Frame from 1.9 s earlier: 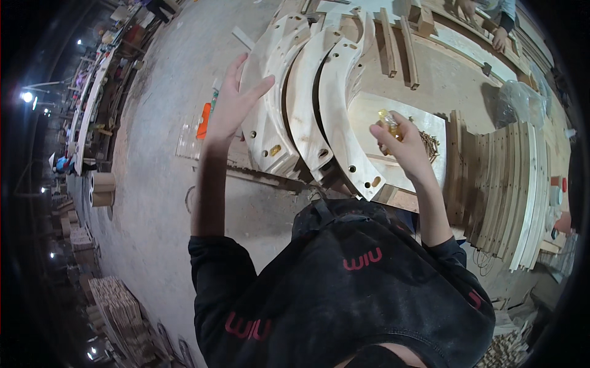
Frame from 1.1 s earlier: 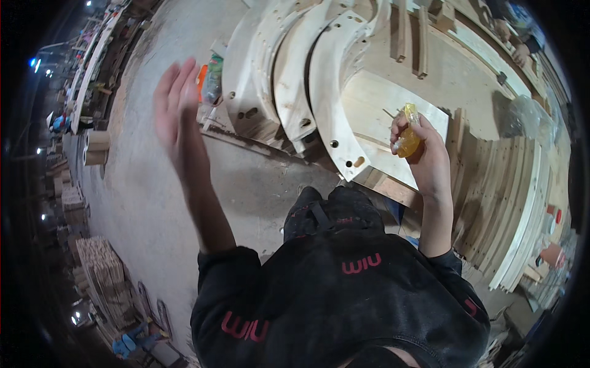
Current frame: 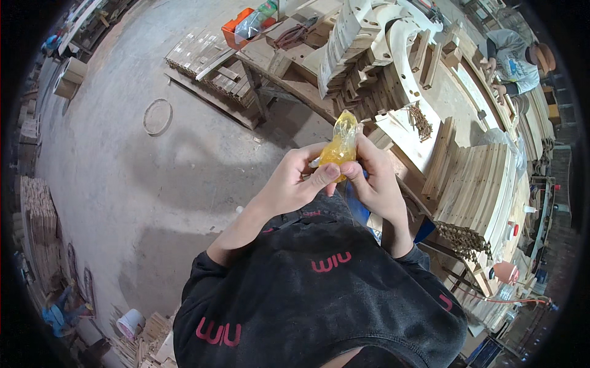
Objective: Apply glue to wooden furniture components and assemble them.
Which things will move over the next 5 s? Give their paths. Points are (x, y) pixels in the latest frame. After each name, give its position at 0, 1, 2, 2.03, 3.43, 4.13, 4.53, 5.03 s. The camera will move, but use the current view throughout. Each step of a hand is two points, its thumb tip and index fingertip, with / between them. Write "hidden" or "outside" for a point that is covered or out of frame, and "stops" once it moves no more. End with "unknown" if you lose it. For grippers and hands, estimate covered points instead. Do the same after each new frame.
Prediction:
yellow plastic glue bag: (339, 150) (377, 138) (399, 121) (400, 118) (401, 56) stops
bundle of three curved wooden pieces: (355, 18) (355, 18) (355, 18) (355, 18) outside (372, 102) (315, 94) (284, 102)
left hand: (337, 169)/(345, 164) (390, 143)/(376, 134) (400, 119)/(390, 120) (402, 115)/(392, 115) (348, 3)/outside (364, 107)/(395, 72) (289, 112)/(314, 95) (242, 109)/(271, 79)
right hand: (335, 164)/(339, 154) (391, 138)/(388, 137) (413, 110)/(399, 110) (412, 113)/(398, 108) (459, 93)/(463, 77) (402, 140)/(388, 81) (357, 152)/(388, 94) (380, 82)/(397, 52)

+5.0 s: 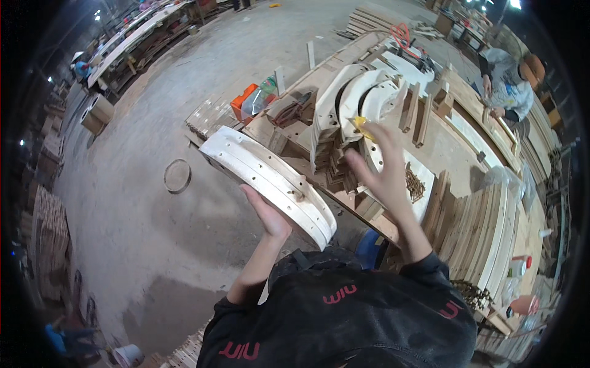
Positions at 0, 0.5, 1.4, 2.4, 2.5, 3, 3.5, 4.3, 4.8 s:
yellow plastic glue bag: (363, 127) (377, 130) (398, 170) (387, 157) (385, 156) (376, 159) (359, 177) (335, 206) (326, 211)
bundle of three curved wooden pieces: (272, 182) (279, 176) (308, 173) (354, 176) (356, 177) (349, 176) (330, 171) (277, 159) (254, 158)
left hand: (235, 189)/(264, 161) (250, 195)/(287, 172) (288, 204)/(327, 181) (356, 221)/(358, 196) (360, 222)/(360, 194) (354, 224)/(358, 196) (339, 219)/(349, 195) (271, 198)/(294, 152) (216, 185)/(249, 138)
right hand: (348, 160)/(362, 129) (372, 135)/(380, 123) (405, 156)/(379, 166) (385, 167)/(389, 163) (383, 168)/(389, 160) (372, 166)/(380, 159) (356, 182)/(366, 178) (334, 209)/(342, 201) (326, 214)/(334, 207)

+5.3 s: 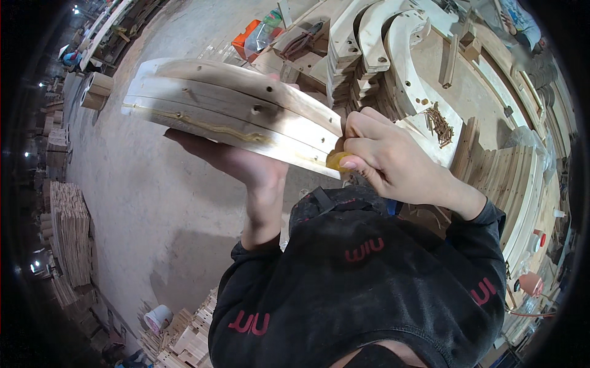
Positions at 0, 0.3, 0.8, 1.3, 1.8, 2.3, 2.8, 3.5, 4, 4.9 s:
yellow plastic glue bag: (339, 161) (339, 162) (341, 164) (341, 165) (372, 161) (411, 117) (420, 83) (411, 88) (392, 109) (363, 130)
bundle of three curved wooden pieces: (235, 106) (229, 113) (230, 125) (232, 128) (240, 126) (287, 97) (371, 117) (372, 116) (341, 103) (284, 90)
left hand: (168, 141)/(192, 76) (151, 145)/(178, 83) (143, 152)/(163, 88) (141, 153)/(174, 90) (154, 145)/(178, 91) (247, 116)/(279, 79) (357, 159)/(372, 123) (372, 176)/(378, 138) (347, 172)/(360, 122) (267, 147)/(304, 85)
right hand: (341, 167)/(351, 159) (341, 167)/(350, 162) (341, 168)/(351, 164) (341, 168)/(355, 165) (365, 163)/(363, 179) (428, 91)/(392, 124) (440, 87)/(405, 91) (417, 87)/(413, 100) (399, 108)/(396, 114) (370, 130)/(378, 134)

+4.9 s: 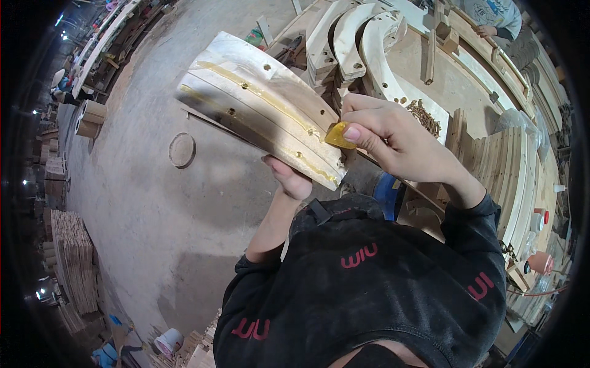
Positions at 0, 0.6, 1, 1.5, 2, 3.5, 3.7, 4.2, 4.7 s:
yellow plastic glue bag: (339, 135) (327, 143) (326, 146) (327, 149) (327, 157) (338, 167) (356, 143) (380, 85) (374, 61)
bundle of three curved wooden pieces: (265, 108) (244, 114) (243, 117) (247, 123) (241, 133) (238, 150) (237, 145) (283, 111) (324, 117)
left hand: (253, 161)/(284, 100) (206, 160)/(276, 96) (194, 157)/(272, 94) (186, 141)/(245, 85) (169, 147)/(215, 90) (165, 143)/(193, 110) (162, 144)/(197, 104) (246, 142)/(282, 109) (316, 172)/(324, 125)
right hand: (344, 134)/(356, 137) (330, 144)/(336, 142) (331, 149)/(334, 142) (331, 152)/(341, 149) (331, 160)/(338, 157) (343, 161)/(360, 169) (360, 119)/(373, 156) (388, 65)/(373, 94) (388, 57)/(374, 74)

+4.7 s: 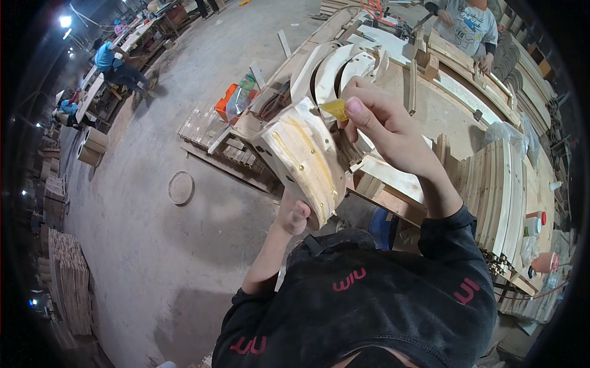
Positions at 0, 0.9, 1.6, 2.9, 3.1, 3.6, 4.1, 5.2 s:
yellow plastic glue bag: (336, 109) (337, 117) (321, 147) (305, 183) (309, 189) (318, 198) (321, 204) (370, 113)
bundle of three curved wooden pieces: (306, 158) (313, 168) (292, 162) (238, 164) (239, 169) (241, 181) (241, 187) (237, 183)
left hand: (298, 207)/(308, 165) (310, 222)/(313, 164) (283, 216)/(304, 168) (184, 168)/(246, 128) (173, 170)/(228, 127) (172, 160)/(217, 129) (185, 152)/(212, 139) (170, 176)/(190, 149)
right hand: (345, 105)/(339, 119) (334, 121)/(335, 117) (324, 148)/(332, 154) (307, 186)/(317, 186) (312, 191)/(321, 190) (320, 199)/(331, 198) (324, 206)/(332, 205) (361, 115)/(362, 110)

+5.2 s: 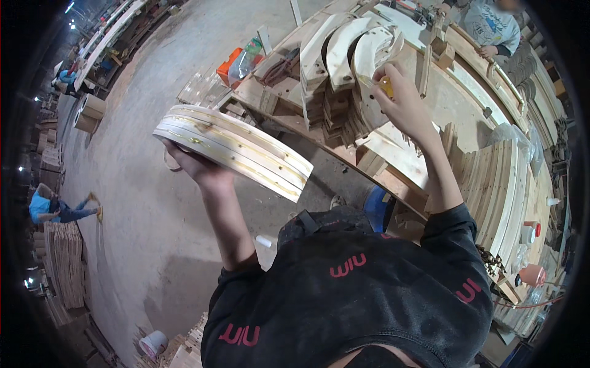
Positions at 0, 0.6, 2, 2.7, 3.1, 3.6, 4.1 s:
yellow plastic glue bag: (385, 87) (361, 63) stops
bundle of three curved wooden pieces: (235, 147) (232, 121) (319, 181) (326, 178) (322, 177) (317, 180) (315, 179)
left hand: (163, 137)/(187, 110) (215, 130)/(226, 112) (321, 186)/(323, 163) (323, 194)/(321, 171) (319, 192)/(317, 168) (314, 197)/(309, 170) (314, 196)/(309, 169)
right hand: (376, 88)/(378, 83) (366, 58)/(372, 39) (340, 188)/(327, 153) (346, 186)/(332, 163) (350, 206)/(339, 186) (404, 144)/(413, 125) (412, 143)/(413, 132)

